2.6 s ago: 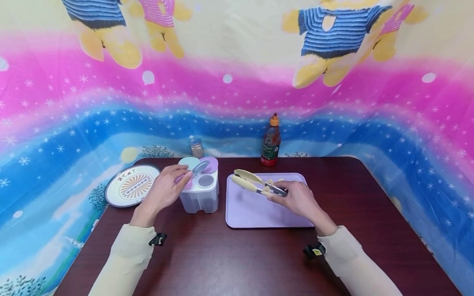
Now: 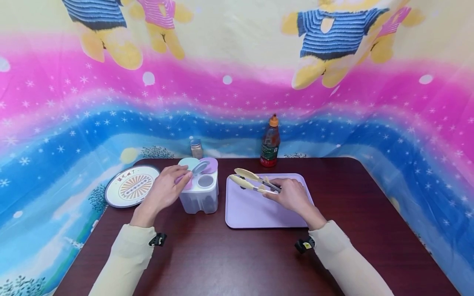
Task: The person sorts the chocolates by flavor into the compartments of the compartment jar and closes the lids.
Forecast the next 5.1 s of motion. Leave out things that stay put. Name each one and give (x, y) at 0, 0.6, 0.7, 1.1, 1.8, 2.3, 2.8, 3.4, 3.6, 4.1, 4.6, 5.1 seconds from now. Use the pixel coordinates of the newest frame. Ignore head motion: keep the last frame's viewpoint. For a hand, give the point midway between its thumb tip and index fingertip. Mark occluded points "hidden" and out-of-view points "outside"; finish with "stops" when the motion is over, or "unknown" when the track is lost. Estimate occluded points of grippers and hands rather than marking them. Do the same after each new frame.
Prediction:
cream-tipped metal tongs: (256, 183) (260, 188) (260, 187) (260, 188) (261, 192) (259, 188) (254, 183) (241, 180) (237, 181) (233, 182) (241, 177) (253, 177)
dark chocolate ball: hidden (240, 180) (240, 180) (240, 180) (241, 184) (239, 181) (228, 175) (212, 173) (206, 174) (202, 177) hidden hidden
right hand: (268, 189) (272, 193) (272, 193) (272, 195) (272, 196) (271, 194) (266, 189) (256, 187) (252, 187) (248, 188) (254, 184) (266, 183)

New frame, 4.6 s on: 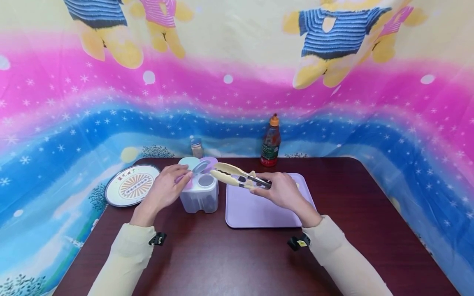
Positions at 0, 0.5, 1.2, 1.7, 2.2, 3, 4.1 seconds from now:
cream-tipped metal tongs: (241, 177) (253, 177) (259, 183) (259, 186) (259, 187) (259, 183) (239, 181)
dark chocolate ball: (242, 178) (242, 178) (242, 178) (242, 178) (241, 180) (235, 176) (208, 175)
right hand: (255, 184) (266, 183) (271, 188) (271, 191) (269, 191) (271, 189) (254, 189)

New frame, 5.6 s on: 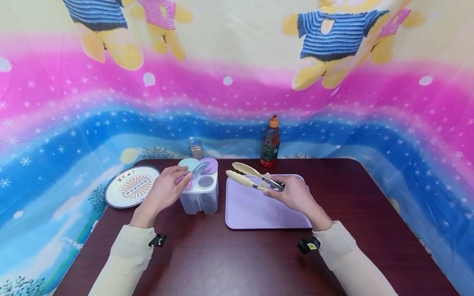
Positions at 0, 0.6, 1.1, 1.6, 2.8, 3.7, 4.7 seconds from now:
cream-tipped metal tongs: (256, 178) (271, 176) (284, 173) (300, 174) (324, 178) (324, 188) (329, 189)
right hand: (268, 185) (282, 182) (294, 180) (308, 179) (334, 184) (334, 196) (330, 187)

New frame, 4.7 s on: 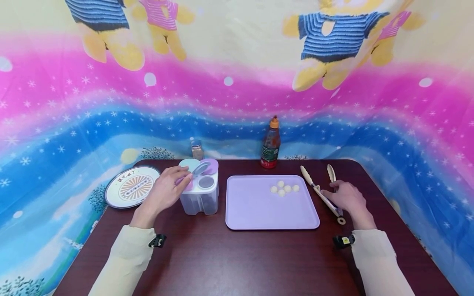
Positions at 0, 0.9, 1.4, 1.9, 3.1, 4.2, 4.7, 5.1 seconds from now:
right hand: (330, 188) (299, 180) (282, 178) (264, 177) (227, 173) (211, 169) (216, 177) (213, 181)

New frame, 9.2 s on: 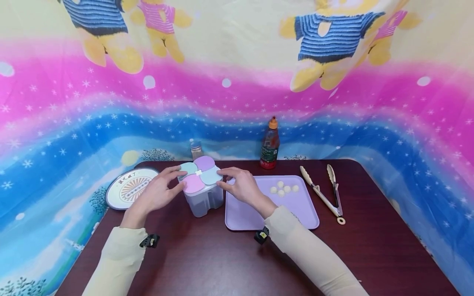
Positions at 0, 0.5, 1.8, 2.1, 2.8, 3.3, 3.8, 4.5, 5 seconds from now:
left hand: (187, 178) (187, 182) (189, 188) (193, 188) (196, 187) (198, 187) unknown

